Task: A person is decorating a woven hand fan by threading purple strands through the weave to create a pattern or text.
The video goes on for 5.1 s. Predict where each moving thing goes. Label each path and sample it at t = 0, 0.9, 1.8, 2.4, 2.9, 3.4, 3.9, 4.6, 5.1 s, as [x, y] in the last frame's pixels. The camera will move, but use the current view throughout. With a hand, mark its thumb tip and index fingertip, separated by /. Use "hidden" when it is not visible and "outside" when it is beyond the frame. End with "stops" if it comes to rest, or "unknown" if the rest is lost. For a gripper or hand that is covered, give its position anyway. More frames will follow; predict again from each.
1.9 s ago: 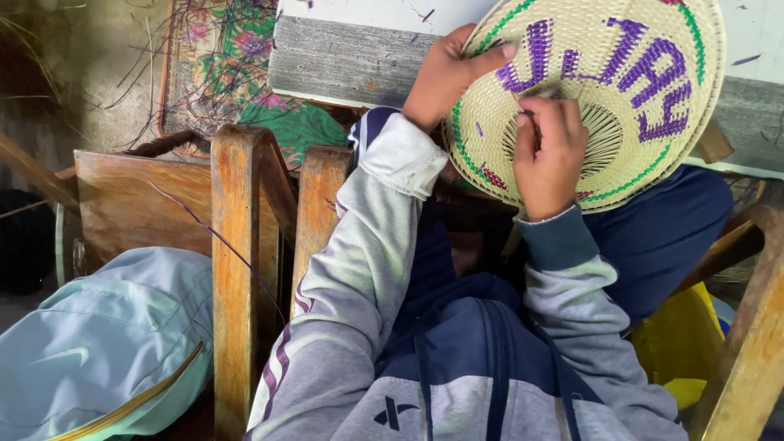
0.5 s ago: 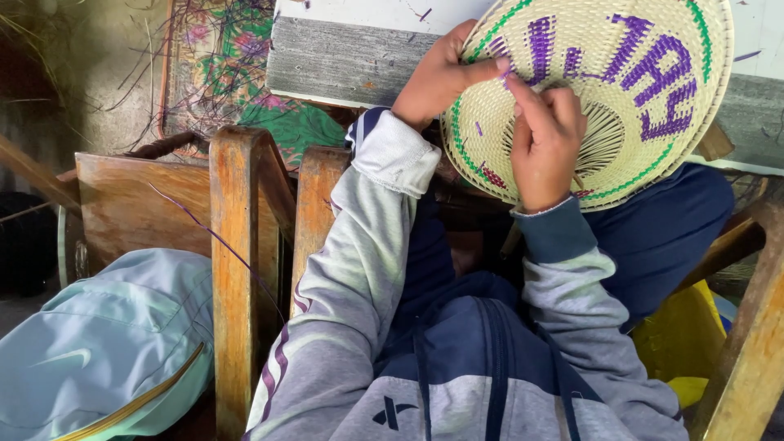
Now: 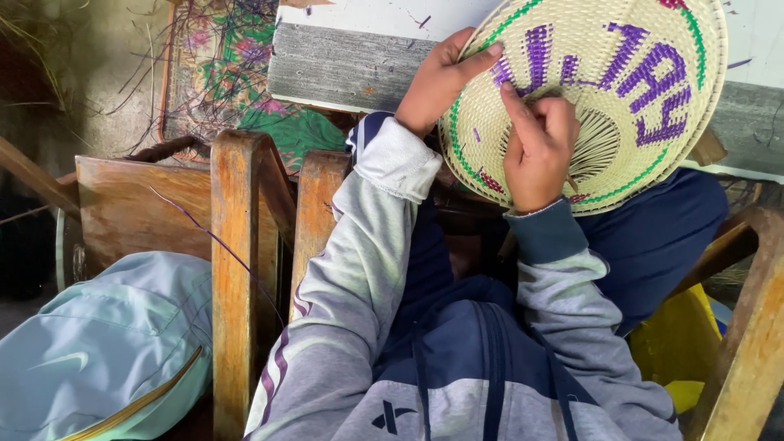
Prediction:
left hand: [500, 50]/[504, 53] [505, 46]/[516, 42] [516, 61]/[493, 13] [513, 57]/[503, 25] [515, 58]/[505, 18] [513, 59]/[504, 18] [515, 58]/[505, 18] [513, 59]/[504, 18] [513, 58]/[500, 25]
right hand: [526, 113]/[505, 87] [525, 116]/[505, 94] [525, 118]/[517, 102] [524, 116]/[514, 104] [528, 116]/[513, 89] [534, 120]/[513, 85] [535, 115]/[521, 97] [529, 115]/[515, 97] [533, 112]/[513, 88]

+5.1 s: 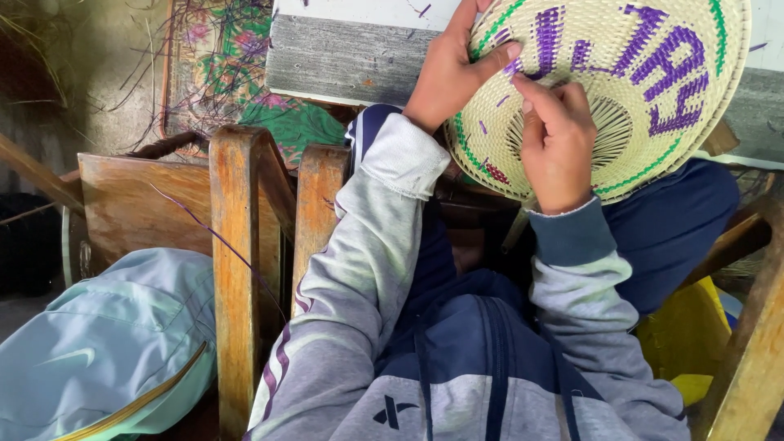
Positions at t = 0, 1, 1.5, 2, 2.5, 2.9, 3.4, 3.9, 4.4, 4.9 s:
thin wooden needle stick: hidden hidden hidden hidden hidden [542, 213] [547, 212] [551, 177] [557, 134] [563, 81]
left hand: [517, 46]/[503, 12] [502, 25]/[503, 16] [506, 28]/outside [505, 30]/[510, 10] [505, 26]/[503, 29] [501, 28]/[505, 31] [490, 19]/[504, 32] [484, 12]/[509, 25] [485, 10]/outside [479, 7]/outside
right hand: [537, 102]/[517, 77] [515, 135]/[499, 121] [545, 99]/[538, 84] [532, 84]/[535, 90] [519, 156]/[520, 134] [511, 199]/[489, 179] [518, 203]/[490, 187] [551, 160]/[567, 130] [543, 149]/[556, 131] [571, 91]/[557, 89]

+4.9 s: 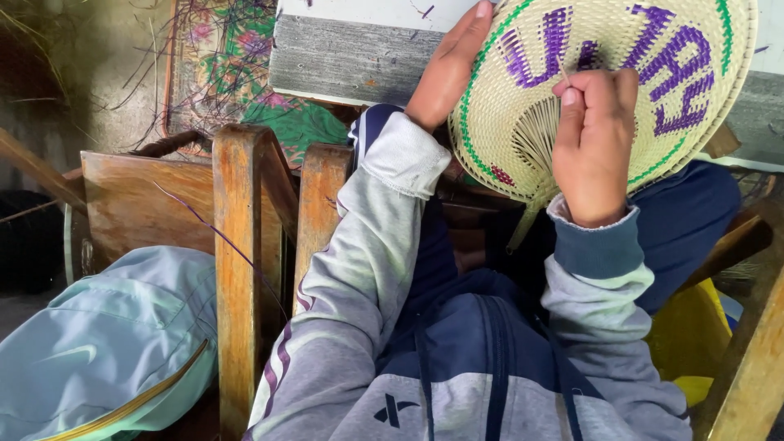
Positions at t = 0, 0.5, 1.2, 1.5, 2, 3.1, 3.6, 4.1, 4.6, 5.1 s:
thin wooden needle stick: [568, 83] [547, 98] [547, 98] [548, 97] [548, 97] hidden hidden hidden [519, 59] hidden
left hand: [484, 8]/outside outside/[522, 15] outside outside/[529, 13] outside/[527, 18] [491, 4]/[519, 25] [493, 6]/[514, 25] [490, 5]/[515, 25] [490, 6]/[514, 26] [490, 4]/[519, 19]
right hand: [577, 94]/[562, 91] [551, 109]/[548, 95] [552, 112]/[552, 97] [554, 113]/[554, 98] [554, 113]/[555, 100] [529, 80]/[523, 74] [528, 76]/[521, 70] [527, 73]/[521, 68] [525, 69]/[522, 56] [532, 64]/[514, 34]

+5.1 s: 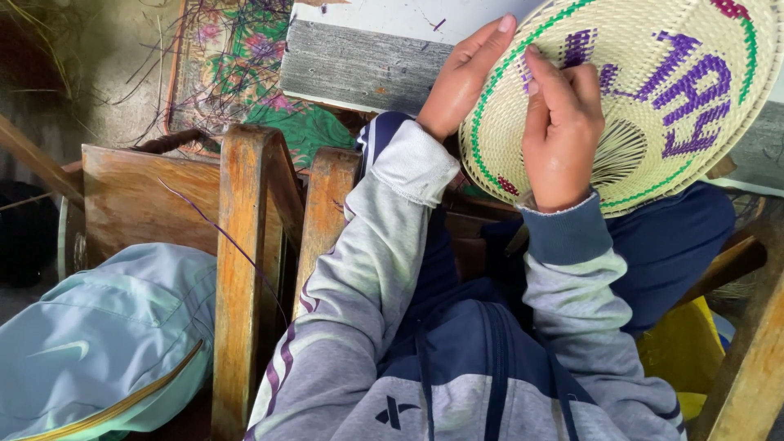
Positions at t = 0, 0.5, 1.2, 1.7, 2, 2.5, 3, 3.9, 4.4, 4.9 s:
left hand: [511, 21]/[538, 37] [511, 23]/[540, 37] [508, 22]/[537, 36] [508, 23]/[534, 45] [506, 31]/[528, 10] [511, 29]/[523, 45] [517, 31]/[510, 65] [513, 28]/[537, 39] [514, 27]/[531, 44] [517, 29]/[526, 55]
right hand: [548, 81]/[531, 51] [550, 84]/[538, 58] [497, 151]/[484, 136] [517, 134]/[501, 121] [514, 207]/[492, 193] [541, 103]/[534, 80] [541, 101]/[539, 84] [542, 97]/[534, 84] [539, 85]/[531, 58] [541, 129]/[519, 110]

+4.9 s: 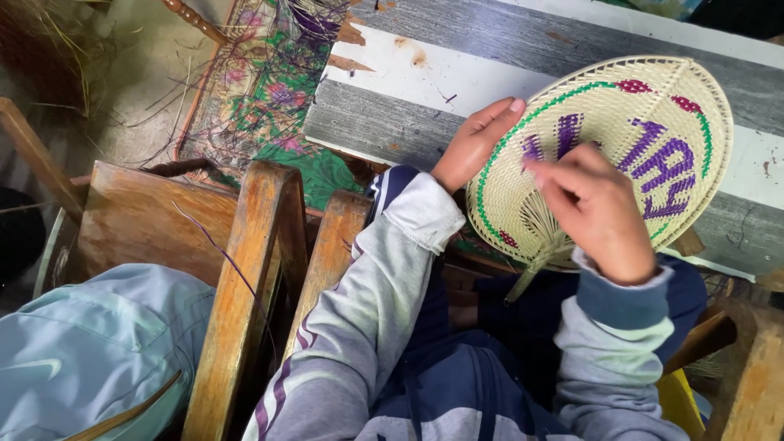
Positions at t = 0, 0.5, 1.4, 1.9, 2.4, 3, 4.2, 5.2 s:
left hand: [522, 105]/[527, 126] [521, 102]/[535, 120] [518, 106]/[523, 129] [520, 104]/[518, 131] [519, 103]/[516, 130] [525, 106]/[501, 129] stops
right hand: [539, 188]/[520, 170] [538, 161]/[536, 145] [541, 161]/[539, 144] [535, 158]/[533, 132] [538, 155]/[532, 133] [518, 189]/[502, 169] [541, 164]/[533, 152] [538, 159]/[531, 147]

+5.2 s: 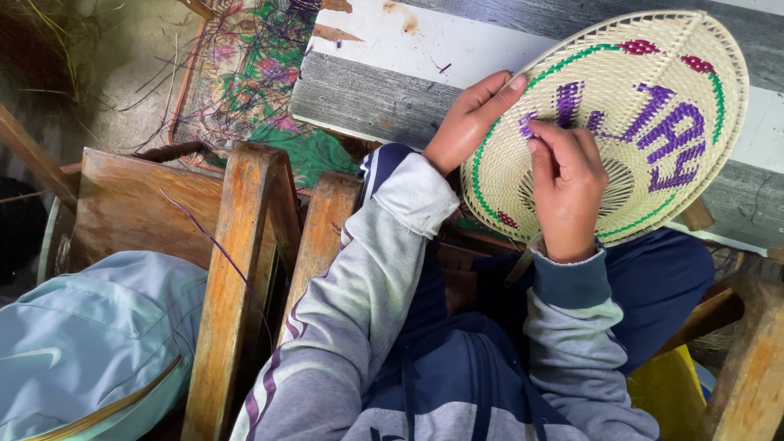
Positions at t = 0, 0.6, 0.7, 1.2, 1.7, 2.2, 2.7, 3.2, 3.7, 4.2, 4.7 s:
right hand: [538, 137]/[531, 124] [541, 140]/[535, 125] [542, 143]/[538, 127] [541, 142]/[532, 128] [541, 141]/[532, 127] [540, 139]/[537, 119] [538, 140]/[529, 121] [547, 148]/[543, 141] [545, 145]/[540, 137] stops

